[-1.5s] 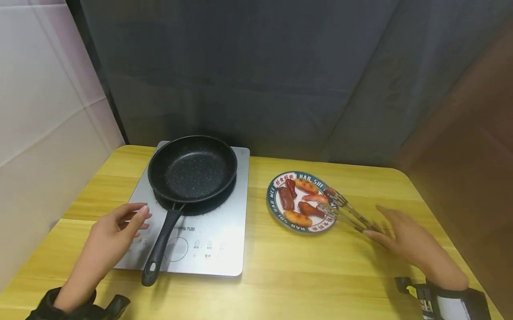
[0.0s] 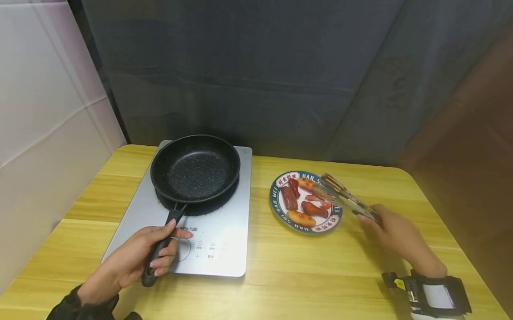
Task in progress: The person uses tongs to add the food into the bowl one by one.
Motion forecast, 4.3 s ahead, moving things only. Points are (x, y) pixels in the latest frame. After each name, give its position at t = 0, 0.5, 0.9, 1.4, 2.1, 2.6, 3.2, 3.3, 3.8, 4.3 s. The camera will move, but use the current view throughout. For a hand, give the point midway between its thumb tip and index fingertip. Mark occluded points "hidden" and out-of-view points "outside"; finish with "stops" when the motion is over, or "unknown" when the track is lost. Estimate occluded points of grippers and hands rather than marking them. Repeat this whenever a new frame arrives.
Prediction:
metal tongs: (347, 199) (335, 188) (334, 184) (331, 185) (332, 187) (331, 189) (332, 188) (334, 185) (331, 189) (329, 189)
right hand: (370, 216) (356, 199) (354, 194) (351, 196) (351, 199) (352, 200) (354, 199) (355, 197) (352, 200) (349, 200)

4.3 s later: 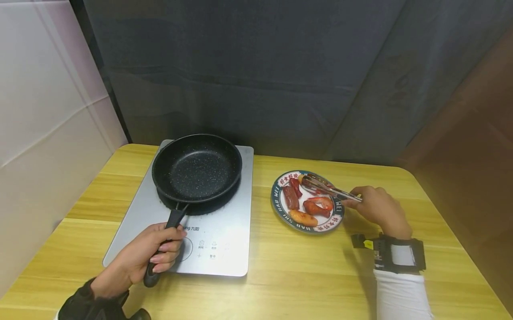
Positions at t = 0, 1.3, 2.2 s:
metal tongs: (332, 189) (303, 175) (244, 178)
orange spotted chicken wing: (311, 183) (278, 165) (217, 170)
right hand: (351, 200) (326, 185) (271, 188)

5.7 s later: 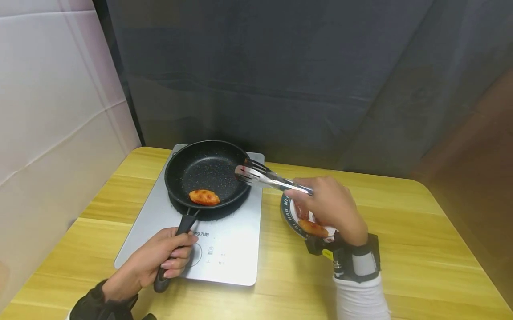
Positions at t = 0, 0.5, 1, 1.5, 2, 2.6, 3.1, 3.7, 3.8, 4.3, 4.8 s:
metal tongs: (273, 180) (303, 190) (313, 198) (325, 204) (322, 208) (322, 208) (322, 208) (322, 207) (319, 209) (318, 208) (319, 204)
reddish-brown slab of meat: (301, 210) (301, 210) (301, 210) (301, 210) (301, 210) (301, 210) (301, 210) (301, 210) (301, 210) (300, 206) (295, 199)
right hand: (296, 198) (324, 199) (334, 208) (345, 215) (345, 220) (344, 224) (346, 223) (344, 224) (342, 228) (341, 226) (342, 215)

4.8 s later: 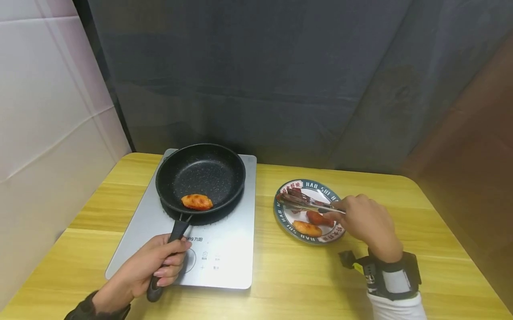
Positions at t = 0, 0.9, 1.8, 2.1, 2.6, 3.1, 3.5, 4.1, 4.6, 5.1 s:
metal tongs: (313, 204) (315, 203) (314, 196) (314, 198) (313, 207) (312, 207) (311, 208) (311, 211) (313, 205) (310, 192)
reddish-brown slab of meat: (289, 200) (289, 198) (286, 193) (287, 196) (292, 204) (294, 203) (294, 203) (294, 203) (296, 200) (290, 187)
right hand: (336, 214) (335, 212) (335, 204) (335, 207) (336, 220) (336, 221) (331, 217) (332, 222) (340, 218) (340, 206)

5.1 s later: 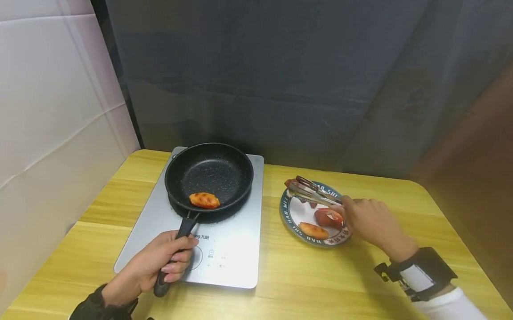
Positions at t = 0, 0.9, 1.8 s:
metal tongs: (317, 194) (272, 166) hidden
reddish-brown slab of meat: (297, 188) (248, 161) hidden
right hand: (347, 210) (301, 180) unknown

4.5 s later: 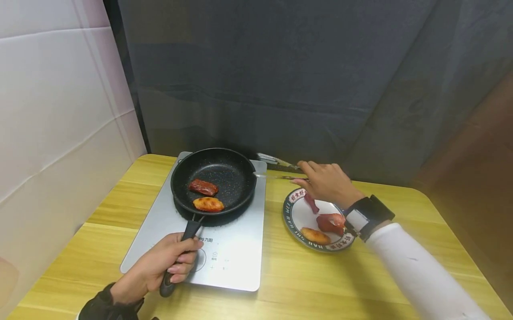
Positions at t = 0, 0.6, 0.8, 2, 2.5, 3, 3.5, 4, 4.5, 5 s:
metal tongs: (283, 169) (313, 182) (319, 186) (332, 202) (328, 203) (324, 207) (324, 202) (318, 183) (295, 171) (265, 169)
slim dark red drumstick: (311, 203) (311, 203) (311, 203) (311, 203) (311, 203) (311, 203) (311, 203) (305, 183) (281, 173) (252, 171)
right hand: (301, 176) (331, 191) (340, 198) (351, 212) (347, 214) (342, 218) (346, 215) (338, 197) (316, 185) (289, 181)

